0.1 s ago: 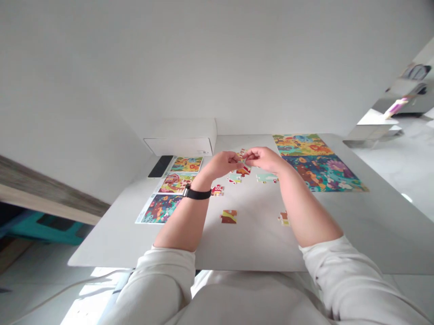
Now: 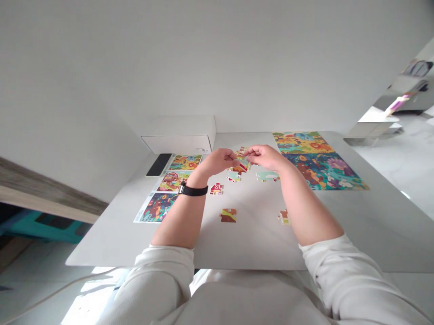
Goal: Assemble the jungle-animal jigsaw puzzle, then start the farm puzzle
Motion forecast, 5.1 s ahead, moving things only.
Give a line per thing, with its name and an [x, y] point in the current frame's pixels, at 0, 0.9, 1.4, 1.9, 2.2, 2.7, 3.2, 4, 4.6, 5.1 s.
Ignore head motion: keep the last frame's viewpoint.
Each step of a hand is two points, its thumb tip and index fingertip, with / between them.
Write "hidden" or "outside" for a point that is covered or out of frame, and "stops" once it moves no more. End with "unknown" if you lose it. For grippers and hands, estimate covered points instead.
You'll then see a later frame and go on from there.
red and orange barn-roof puzzle piece: [239, 167] [220, 173] [222, 177] [227, 177] [231, 177] stops
left hand: [239, 164]/[235, 165] [217, 171]/[217, 170] [220, 176]/[218, 177] [225, 175]/[223, 178] [229, 175]/[226, 178] [228, 175]/[228, 177] [231, 175]/[228, 174] [234, 177]/[231, 175] [234, 176]/[231, 176] [232, 168]/[226, 170]
right hand: [245, 161]/[244, 158] [236, 182]/[233, 174] [239, 180]/[234, 175] [242, 180]/[236, 175] [244, 180]/[239, 176] [244, 180]/[237, 175] [242, 182]/[237, 176] [271, 158]/[270, 150] [269, 179]/[266, 175] [269, 176]/[266, 171]

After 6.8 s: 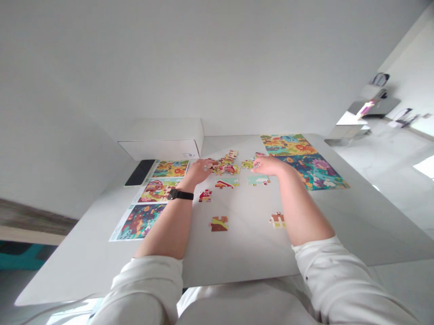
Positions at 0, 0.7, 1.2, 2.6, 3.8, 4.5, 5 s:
white fence puzzle piece: [233, 154] [233, 154] [231, 154] [261, 193] [267, 220] stops
left hand: [211, 170]/[214, 163] [216, 170]/[219, 167] [215, 171]/[218, 167] [252, 201]/[253, 188] [263, 226]/[271, 220] stops
right hand: [251, 172]/[253, 168] [241, 155]/[242, 153] [235, 156]/[236, 154] [267, 196]/[269, 194] [273, 199]/[277, 202] [272, 210]/[278, 213] [274, 208]/[277, 212]

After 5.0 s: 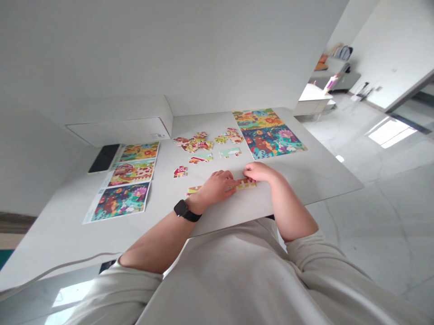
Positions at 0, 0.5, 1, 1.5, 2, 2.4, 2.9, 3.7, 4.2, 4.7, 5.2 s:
left hand: [234, 190]/[240, 186] [234, 190]/[241, 186] [229, 168]/[223, 176] [181, 105]/[179, 128] [150, 89]/[149, 116] [147, 89]/[147, 116] [149, 89]/[151, 116] [154, 93]/[157, 118] [174, 104]/[174, 117] [188, 129]/[187, 131] [172, 147]/[173, 144]
right hand: [244, 175]/[247, 178] [243, 171]/[246, 177] [240, 169]/[241, 173] [235, 146]/[230, 147] [227, 135]/[224, 135] [228, 142]/[223, 135] [223, 141]/[219, 135] [221, 132]/[218, 134] unknown

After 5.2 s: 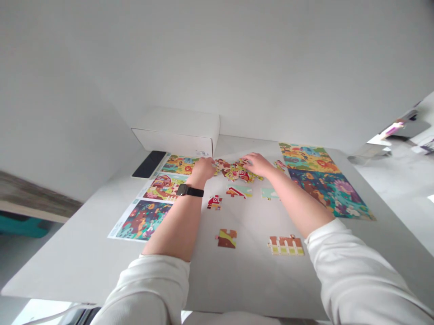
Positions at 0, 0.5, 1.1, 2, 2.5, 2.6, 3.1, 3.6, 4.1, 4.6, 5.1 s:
green puzzle piece with pink animal: hidden hidden hidden hidden hidden hidden hidden [232, 173] [228, 168] [247, 228] [258, 228]
heap of loose farm puzzle pieces: [235, 170] [235, 171] [233, 170] [239, 171] [237, 172] [237, 172] [237, 172] [239, 172] [244, 172] [270, 218] [270, 218]
left hand: [213, 168]/[214, 164] [221, 169]/[222, 163] [217, 162]/[220, 164] [215, 168]/[221, 163] [227, 174]/[232, 168] [227, 175]/[232, 168] [231, 179]/[231, 167] [232, 179]/[234, 170] [229, 171]/[226, 165] [241, 195]/[247, 190] [234, 198]/[237, 196]
right hand: [247, 165]/[245, 160] [247, 167]/[245, 165] [234, 176]/[231, 166] [253, 170]/[247, 163] [241, 174]/[235, 171] [245, 171]/[239, 170] [239, 176]/[234, 170] [245, 174]/[240, 168] [251, 176]/[247, 171] [250, 187]/[249, 191] [253, 215]/[252, 209]

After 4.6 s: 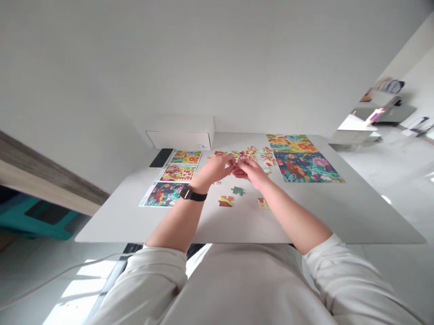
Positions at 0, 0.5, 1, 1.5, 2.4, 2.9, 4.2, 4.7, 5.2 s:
green puzzle piece with pink animal: [238, 190] [249, 194] [249, 193] [248, 192] [245, 175] [242, 173] [234, 181] [210, 188] [210, 195]
left hand: [232, 167]/[236, 163] [228, 173]/[231, 173] [223, 170]/[226, 167] [223, 168]/[225, 165] [237, 176]/[235, 170] [239, 178]/[240, 174] [236, 179]/[232, 178] [214, 185]/[210, 183] [215, 193]/[206, 190]
right hand: [237, 159]/[238, 164] [244, 184]/[243, 182] [248, 201]/[246, 192] [249, 202]/[244, 191] [251, 171]/[250, 175] [244, 168]/[244, 171] [235, 180]/[239, 182] [229, 196]/[228, 191] [228, 207]/[226, 199]

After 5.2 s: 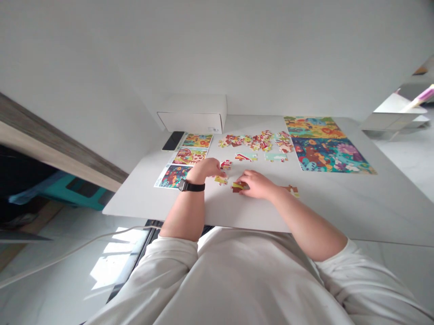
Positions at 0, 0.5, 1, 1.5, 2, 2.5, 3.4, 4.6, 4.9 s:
left hand: [225, 178]/[216, 175] [228, 179]/[218, 178] [231, 161]/[230, 158] [239, 156]/[241, 149] [242, 145]/[241, 137] [243, 143]/[242, 139] [220, 146]/[224, 138] [229, 136]/[231, 130] [231, 136]/[231, 131]
right hand: [239, 193]/[237, 185] [243, 194]/[241, 187] [258, 171]/[256, 167] [281, 158]/[280, 152] [267, 150]/[269, 146] [266, 146]/[267, 144] [285, 152]/[285, 149] [286, 143]/[283, 137] [282, 150]/[280, 145]

